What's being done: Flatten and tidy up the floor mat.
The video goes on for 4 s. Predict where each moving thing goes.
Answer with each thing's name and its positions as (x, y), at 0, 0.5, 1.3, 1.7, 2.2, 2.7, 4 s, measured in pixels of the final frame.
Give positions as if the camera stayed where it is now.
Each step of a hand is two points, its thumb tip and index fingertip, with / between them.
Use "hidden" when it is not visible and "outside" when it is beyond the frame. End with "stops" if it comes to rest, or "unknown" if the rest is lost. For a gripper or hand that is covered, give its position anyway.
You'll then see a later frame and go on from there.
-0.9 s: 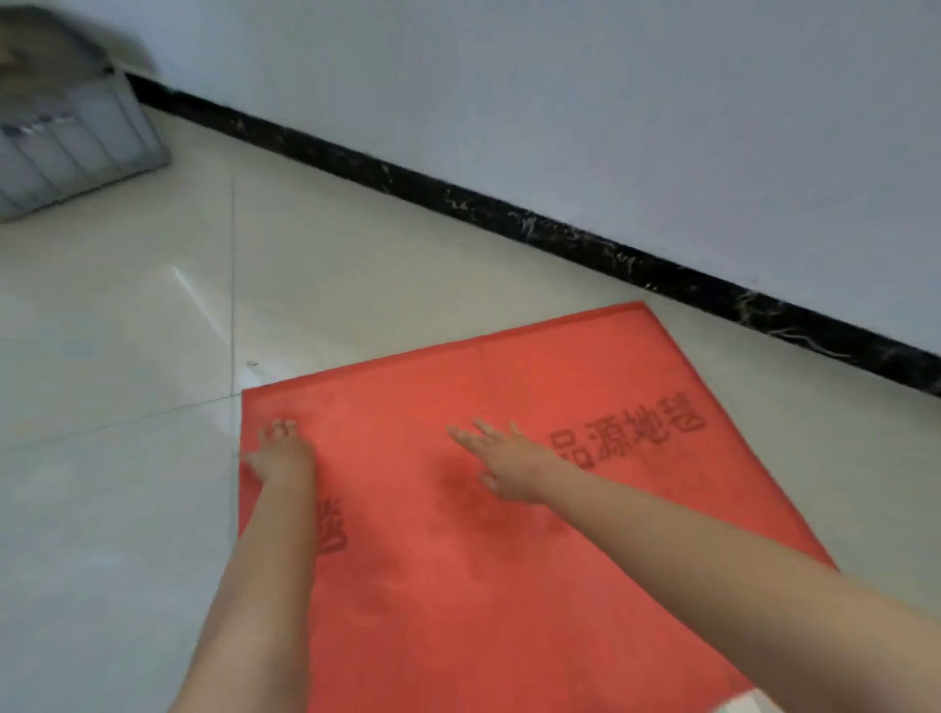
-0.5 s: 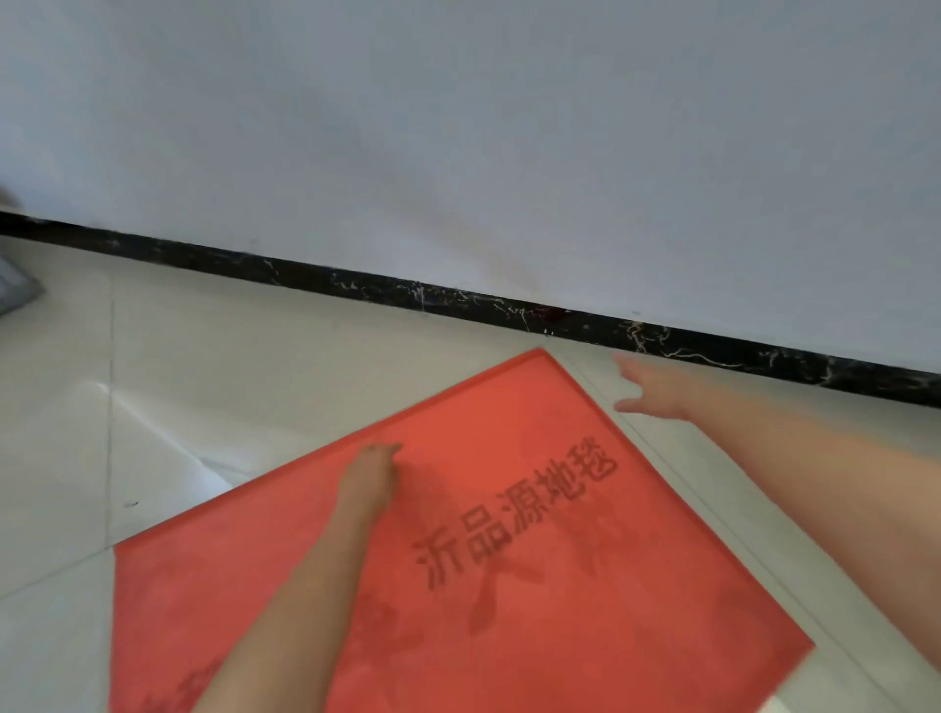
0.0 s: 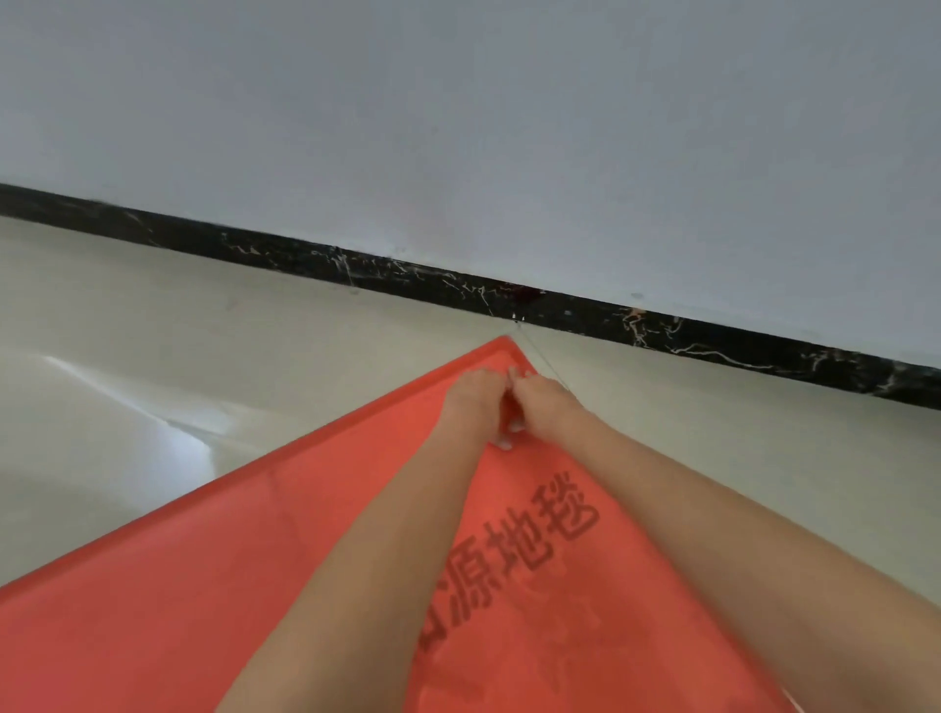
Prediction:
left hand: (505, 444)/(495, 390) (493, 423)/(491, 372) (482, 411)/(482, 363) outside/(767, 690) outside outside outside
right hand: (517, 421)/(510, 367) (519, 427)/(507, 371) (652, 537)/(638, 479) outside/(743, 704) outside outside outside

